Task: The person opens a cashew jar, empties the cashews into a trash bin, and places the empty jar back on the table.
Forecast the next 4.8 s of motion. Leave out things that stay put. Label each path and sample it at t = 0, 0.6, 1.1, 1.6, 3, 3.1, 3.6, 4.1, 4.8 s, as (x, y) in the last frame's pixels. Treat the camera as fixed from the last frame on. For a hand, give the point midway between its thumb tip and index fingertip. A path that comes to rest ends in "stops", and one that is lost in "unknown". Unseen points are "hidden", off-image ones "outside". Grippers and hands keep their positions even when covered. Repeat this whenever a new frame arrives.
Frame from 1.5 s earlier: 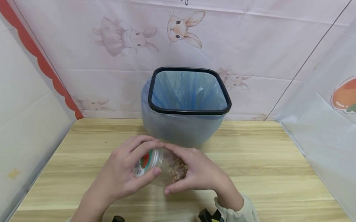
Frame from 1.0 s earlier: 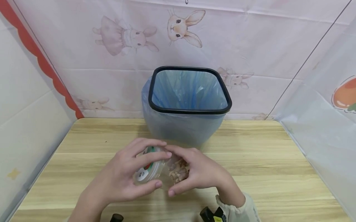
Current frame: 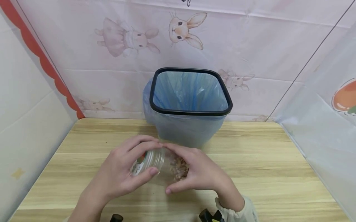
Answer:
round white jar lid: (142, 163) (132, 150) (129, 146) (133, 145) (123, 141) (122, 140) (125, 139) (127, 140) (129, 145)
left hand: (158, 157) (140, 143) (136, 142) (132, 151) (132, 138) (132, 138) (136, 134) (139, 138) (140, 143)

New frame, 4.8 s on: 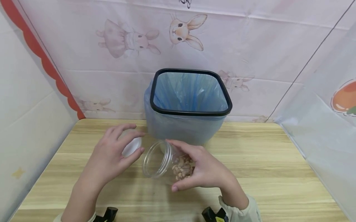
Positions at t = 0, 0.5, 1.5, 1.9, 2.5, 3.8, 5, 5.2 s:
round white jar lid: (130, 146) (130, 147) (131, 148) (131, 148) (130, 149) (129, 151) (127, 156) (127, 157)
left hand: (141, 143) (142, 144) (141, 146) (141, 147) (141, 150) (138, 152) (135, 157) (134, 159)

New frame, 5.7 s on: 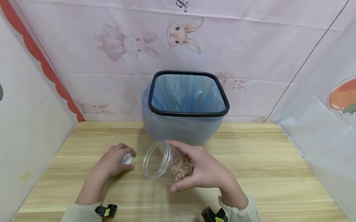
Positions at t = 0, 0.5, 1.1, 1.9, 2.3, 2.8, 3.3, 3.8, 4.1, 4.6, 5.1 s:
clear plastic jar: (169, 163) (173, 162) (177, 160) (174, 161) (189, 155) (216, 129) (229, 112) (229, 97) (227, 88) (227, 83) (225, 81)
pile of cashews: (182, 168) (187, 167) (191, 166) (188, 167) (203, 162) (230, 137) (241, 123) (241, 108) (238, 98) (239, 93) (239, 86)
left hand: (133, 161) (138, 139) (156, 117) (167, 116) stops
right hand: (166, 165) (170, 163) (175, 161) (172, 162) (187, 155) (212, 131) (224, 116) (225, 100) (223, 92) (223, 85) (219, 81)

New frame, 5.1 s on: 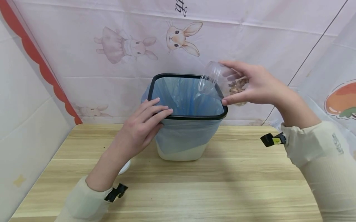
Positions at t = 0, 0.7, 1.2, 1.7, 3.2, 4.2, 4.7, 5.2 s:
pile of cashews: (238, 88) (228, 90) (227, 88) (226, 89) (219, 90) (219, 88) hidden hidden

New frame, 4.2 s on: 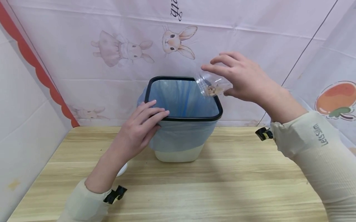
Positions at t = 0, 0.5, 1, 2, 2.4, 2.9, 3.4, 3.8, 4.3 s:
clear plastic jar: (214, 82) (214, 82) (214, 82) (225, 83) (231, 83) (238, 94) (243, 113) (237, 131) (228, 148)
right hand: (213, 81) (211, 80) (212, 80) (221, 84) (227, 84) (236, 92) (240, 111) (236, 128) (229, 144)

